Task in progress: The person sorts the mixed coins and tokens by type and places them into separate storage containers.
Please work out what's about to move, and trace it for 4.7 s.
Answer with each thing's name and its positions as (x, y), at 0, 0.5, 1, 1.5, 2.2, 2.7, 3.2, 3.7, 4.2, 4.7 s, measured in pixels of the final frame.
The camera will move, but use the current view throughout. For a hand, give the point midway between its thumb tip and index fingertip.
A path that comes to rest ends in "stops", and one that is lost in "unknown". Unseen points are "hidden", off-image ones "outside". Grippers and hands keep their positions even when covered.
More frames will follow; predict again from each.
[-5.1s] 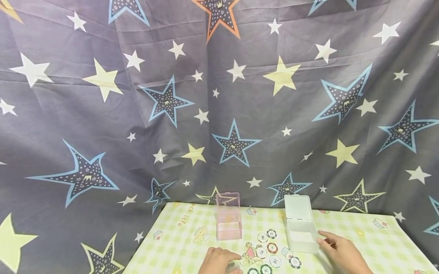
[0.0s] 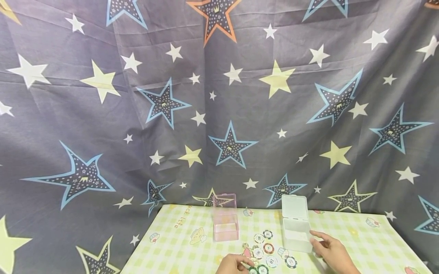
green poker chip: (252, 271) (253, 270) (265, 244) (282, 232) (288, 233) (288, 233) (297, 238) stops
left hand: (246, 268) (245, 266) (256, 242) (273, 229) (279, 229) (280, 230) (279, 231) (269, 231) (249, 248) (254, 266)

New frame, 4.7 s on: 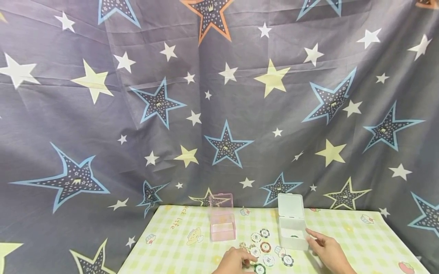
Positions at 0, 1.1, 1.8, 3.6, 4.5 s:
green poker chip: (260, 269) (260, 269) (261, 269) (263, 267) (270, 240)
left hand: (251, 265) (253, 264) (255, 265) (257, 264) (263, 239)

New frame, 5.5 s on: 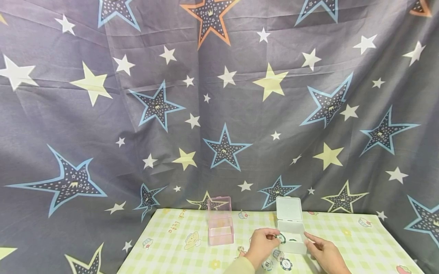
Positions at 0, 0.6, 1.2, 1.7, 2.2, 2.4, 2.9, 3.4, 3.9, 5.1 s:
left hand: (274, 236) (278, 236) (277, 233) (264, 247) (254, 258) (259, 259) (264, 260) (264, 261) (263, 264) (259, 265)

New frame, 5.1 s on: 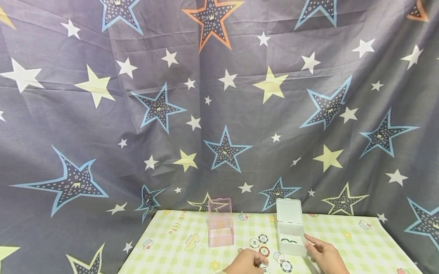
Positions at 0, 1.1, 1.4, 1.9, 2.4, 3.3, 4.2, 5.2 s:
white poker chip: (265, 268) (270, 244) (275, 239) (279, 239) (282, 240) (285, 243) hidden hidden
left hand: (259, 266) (264, 241) (268, 237) (273, 235) (275, 235) (276, 236) (264, 247) (280, 261)

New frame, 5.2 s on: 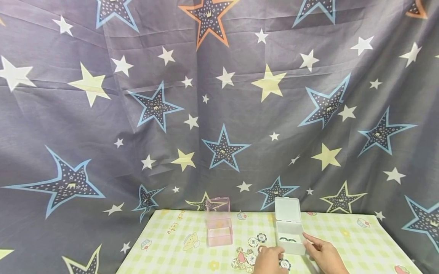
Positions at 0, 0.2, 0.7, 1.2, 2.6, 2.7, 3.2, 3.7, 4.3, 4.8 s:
black poker chip: (285, 264) (285, 264) (286, 266) (287, 267) (284, 268) (283, 265) (275, 241) (284, 236) (288, 237) (288, 237)
left hand: (279, 260) (279, 264) (281, 265) (282, 265) (275, 263) (275, 260) (266, 240) (274, 236) (266, 235) (245, 237)

